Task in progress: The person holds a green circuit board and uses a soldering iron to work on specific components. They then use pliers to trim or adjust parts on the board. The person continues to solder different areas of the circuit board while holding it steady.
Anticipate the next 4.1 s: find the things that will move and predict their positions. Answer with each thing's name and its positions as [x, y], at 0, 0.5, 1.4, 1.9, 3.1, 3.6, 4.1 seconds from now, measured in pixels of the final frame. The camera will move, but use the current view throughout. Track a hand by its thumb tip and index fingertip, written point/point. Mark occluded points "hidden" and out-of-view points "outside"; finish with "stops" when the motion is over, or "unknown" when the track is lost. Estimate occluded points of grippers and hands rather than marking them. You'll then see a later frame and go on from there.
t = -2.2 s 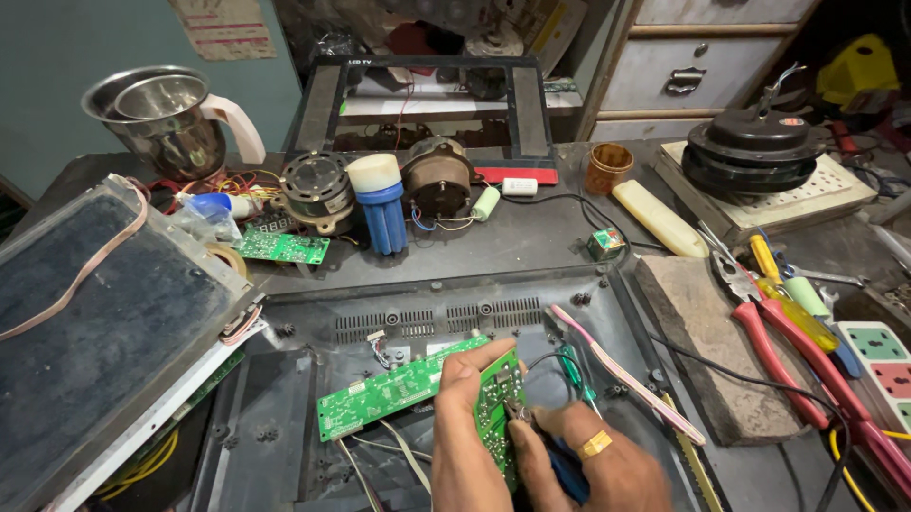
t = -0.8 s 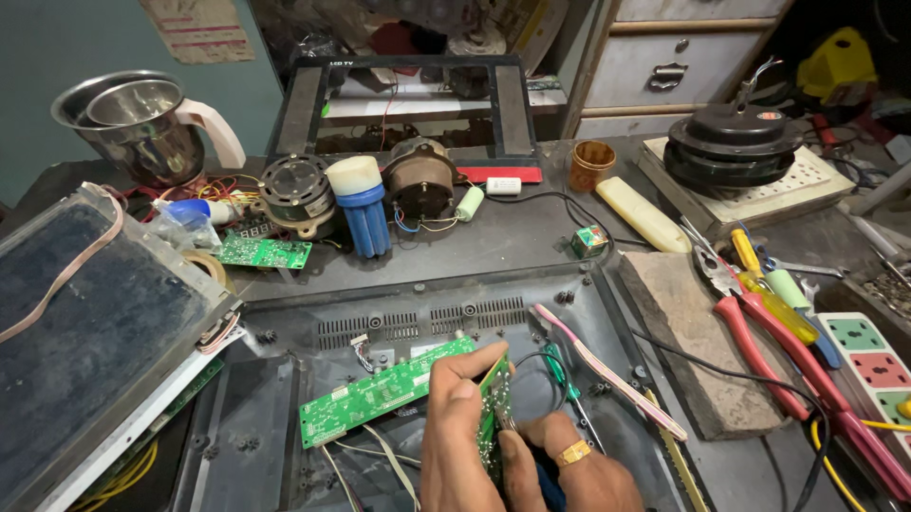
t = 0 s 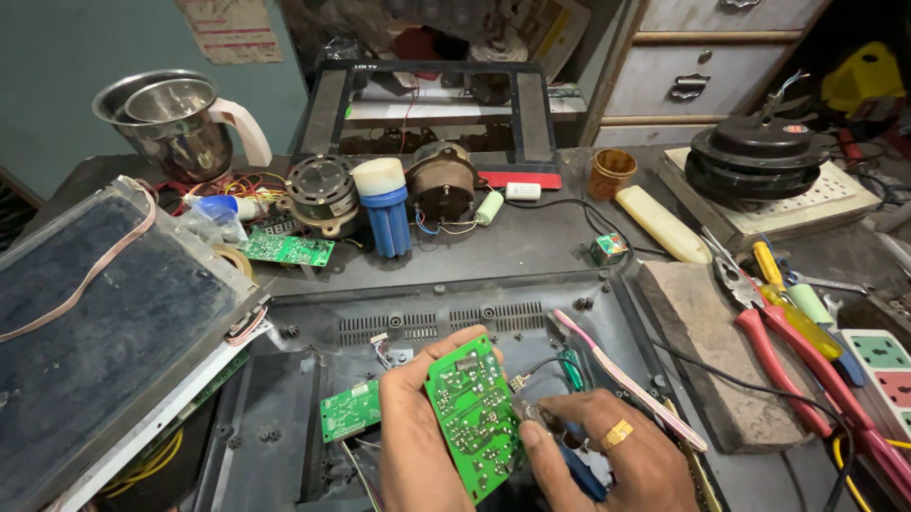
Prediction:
small green circuit board: [477, 417] [478, 422] [468, 416] [473, 416] [428, 408] [434, 414] [483, 437]
blue-handled wire cutter pliers: [572, 458] [575, 454] [562, 463] [574, 459] [568, 473] [555, 474] [569, 465]
left hand: [435, 364]/[468, 332] [443, 370]/[475, 334] [405, 359]/[470, 328] [423, 363]/[477, 325] [356, 355]/[423, 323] [368, 352]/[437, 334] [426, 368]/[491, 366]
right hand: [531, 430]/[545, 407] [530, 436]/[546, 415] [546, 410]/[549, 431] [524, 439]/[537, 410] [523, 455]/[530, 433] [508, 459]/[522, 429] [518, 449]/[536, 419]

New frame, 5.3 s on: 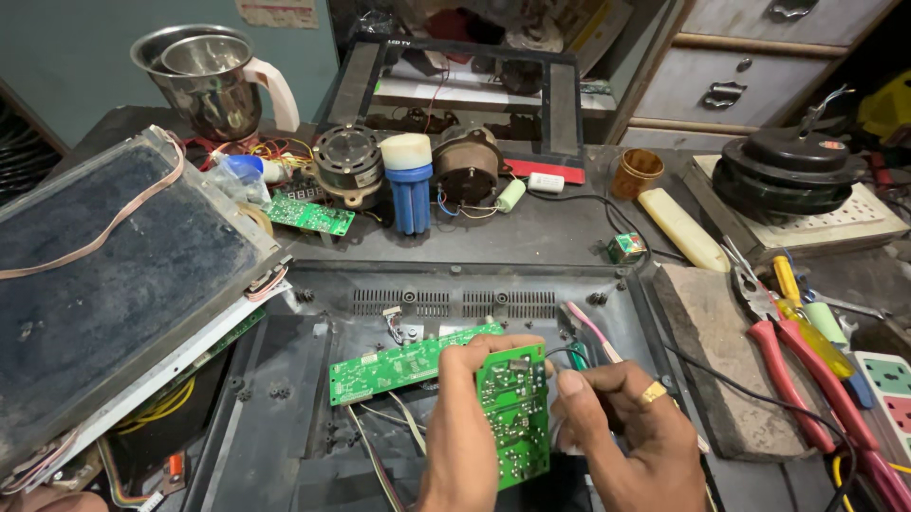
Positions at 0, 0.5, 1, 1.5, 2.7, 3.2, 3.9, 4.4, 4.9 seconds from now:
small green circuit board: [514, 415] [507, 413] [510, 413] [511, 416] [525, 418] [487, 446] [488, 442] [485, 409] [502, 420]
blue-handled wire cutter pliers: hidden [608, 421] [603, 418] [599, 415] [609, 416] [589, 438] [585, 443] [583, 447] [582, 439]
left hand: [462, 348]/[531, 342] [460, 345]/[520, 340] [461, 345]/[526, 348] [464, 346]/[525, 351] [504, 358]/[530, 357] [472, 358]/[493, 387] [467, 337]/[508, 383] [443, 325]/[508, 341] [456, 341]/[521, 353]
right hand: [570, 388]/[569, 392] [566, 395]/[585, 376] [552, 394]/[579, 382] [552, 393]/[581, 384] [556, 397]/[584, 374] [535, 429]/[565, 408] [565, 404]/[568, 386] [536, 427]/[555, 408] [535, 418]/[552, 392]

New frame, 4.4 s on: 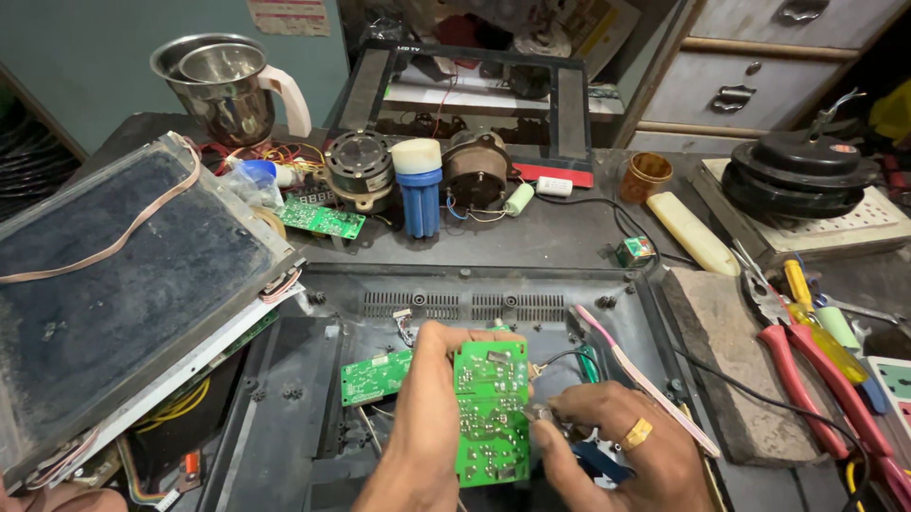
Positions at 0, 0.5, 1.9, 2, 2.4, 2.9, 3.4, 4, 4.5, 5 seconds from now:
small green circuit board: [492, 412] [510, 424] [496, 410] stops
blue-handled wire cutter pliers: [591, 451] [590, 443] [587, 444] [586, 443] [606, 409] [595, 446] [589, 443] stops
left hand: [450, 329]/[515, 345] [464, 345]/[528, 357] [445, 329]/[511, 342] [445, 330]/[513, 339] [442, 329]/[498, 329] [447, 336]/[510, 334] [444, 335]/[513, 336] [429, 324]/[500, 329] [441, 330]/[510, 332] [437, 333]/[510, 339]
right hand: [544, 431]/[562, 412] [543, 422]/[560, 395] [542, 427]/[566, 408] [543, 431]/[564, 413] [573, 403]/[582, 396] [542, 424]/[564, 404] [538, 425]/[557, 403] [564, 389]/[563, 410] [538, 418]/[557, 402] [529, 423]/[550, 407]

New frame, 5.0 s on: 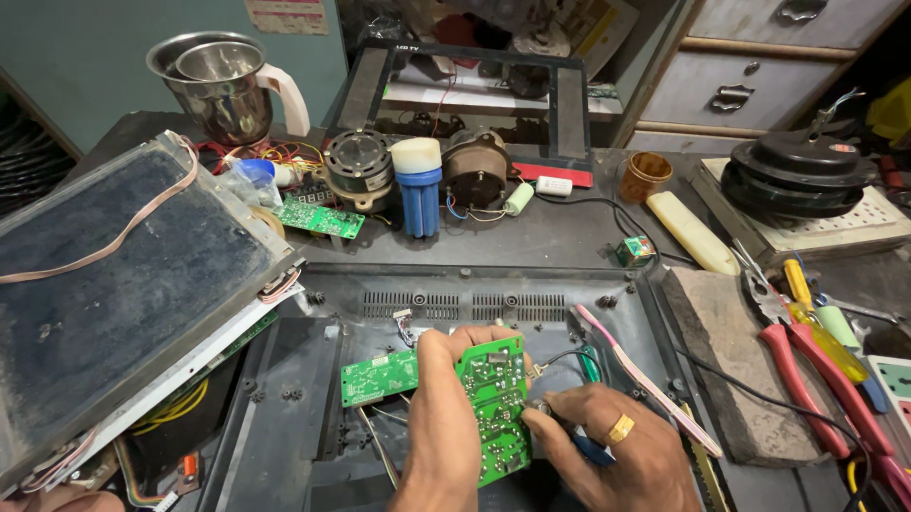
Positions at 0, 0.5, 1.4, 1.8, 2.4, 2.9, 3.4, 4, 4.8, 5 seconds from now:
small green circuit board: [495, 408] [498, 406] [496, 406] [494, 408] [497, 421] [502, 413] [518, 394] [519, 385] [478, 392] [478, 390]
blue-handled wire cutter pliers: [584, 442] [578, 440] [590, 443] [592, 442] [589, 446] [587, 451] [609, 435] [631, 420] [574, 470] [574, 470]
left hand: [437, 333]/[510, 340] [435, 333]/[504, 340] [430, 333]/[500, 331] [436, 326]/[504, 338] [446, 331]/[515, 356] [455, 324]/[518, 361] [501, 374]/[523, 361] [480, 371]/[516, 347] [421, 329]/[475, 321] [418, 327]/[475, 320]
right hand: [529, 423]/[550, 407] [562, 388]/[565, 408] [537, 413]/[558, 400] [538, 416]/[558, 396] [537, 438]/[553, 410] [529, 433]/[557, 419] [541, 416]/[545, 435] [614, 369]/[604, 396] [813, 325]/[791, 335] outside

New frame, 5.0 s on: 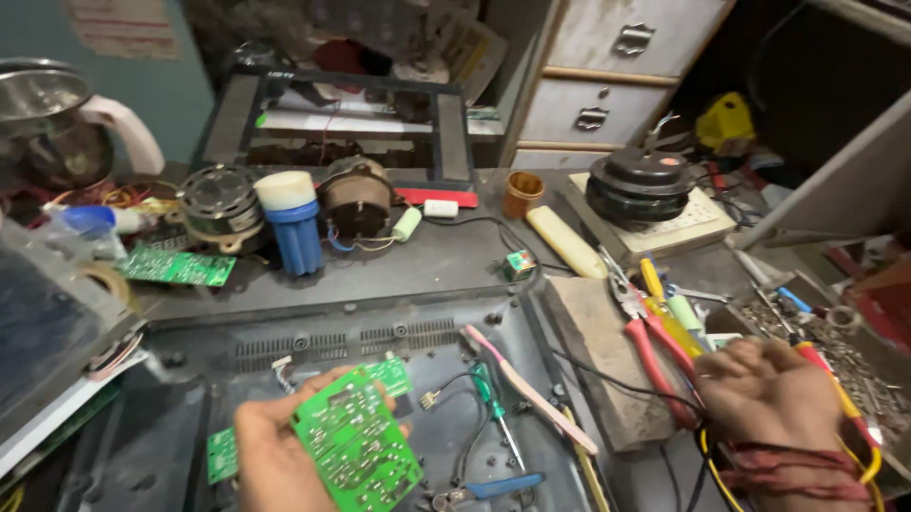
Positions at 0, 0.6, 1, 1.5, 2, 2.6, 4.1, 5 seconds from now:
small green circuit board: [356, 444] [355, 452] [350, 456] [317, 449] [309, 448] [305, 453] [313, 471] [295, 463]
red and yellow soldering iron: [811, 356] [718, 365] [651, 371] [561, 380] [534, 403] [544, 403] [546, 417] [531, 417]
left hand: [281, 390]/[349, 368] [286, 402]/[346, 380] [284, 406]/[351, 381] [244, 380]/[320, 378] [240, 381]/[317, 387] [236, 385]/[314, 390] [255, 389]/[328, 394] [225, 393]/[301, 387]
right hand: [774, 334]/[765, 340] [622, 318]/[609, 340] [555, 340]/[545, 368] [595, 369]/[573, 395] [570, 385]/[536, 391] [580, 400]/[558, 398] [577, 411]/[566, 404] [560, 412]/[565, 412]

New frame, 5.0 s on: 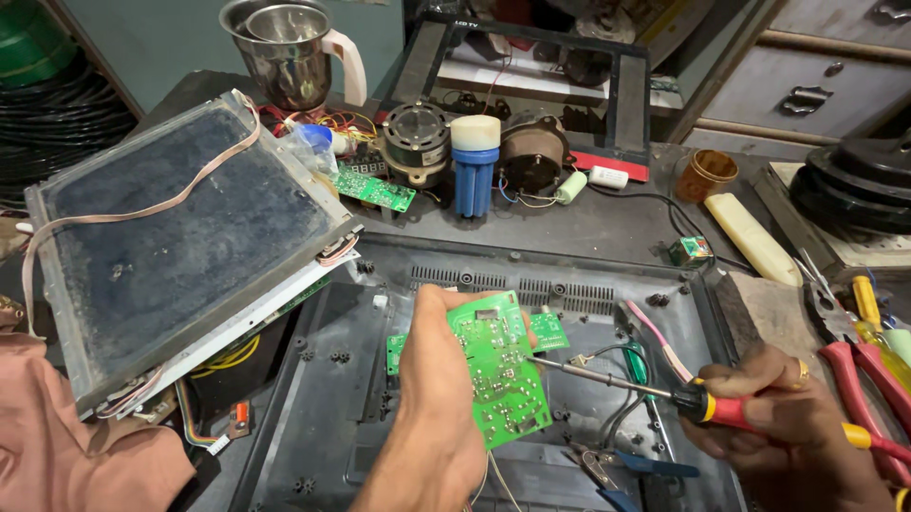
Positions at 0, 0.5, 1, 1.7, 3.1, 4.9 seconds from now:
small green circuit board: [498, 370] [494, 361] [495, 359] [500, 356] [488, 347] [496, 346]
red and yellow soldering iron: [712, 408] [703, 404] [739, 403] [711, 398] [745, 397] [654, 452]
left hand: [450, 291]/[511, 305] [444, 287]/[510, 309] [442, 283]/[511, 300] [447, 285]/[514, 301] [425, 279]/[480, 282] [432, 274]/[484, 286]
right hand: [755, 413]/[761, 415] [744, 407]/[734, 405] [788, 398]/[732, 382] [758, 410]/[717, 388] [800, 393]/[744, 401] [657, 458]/[664, 462]

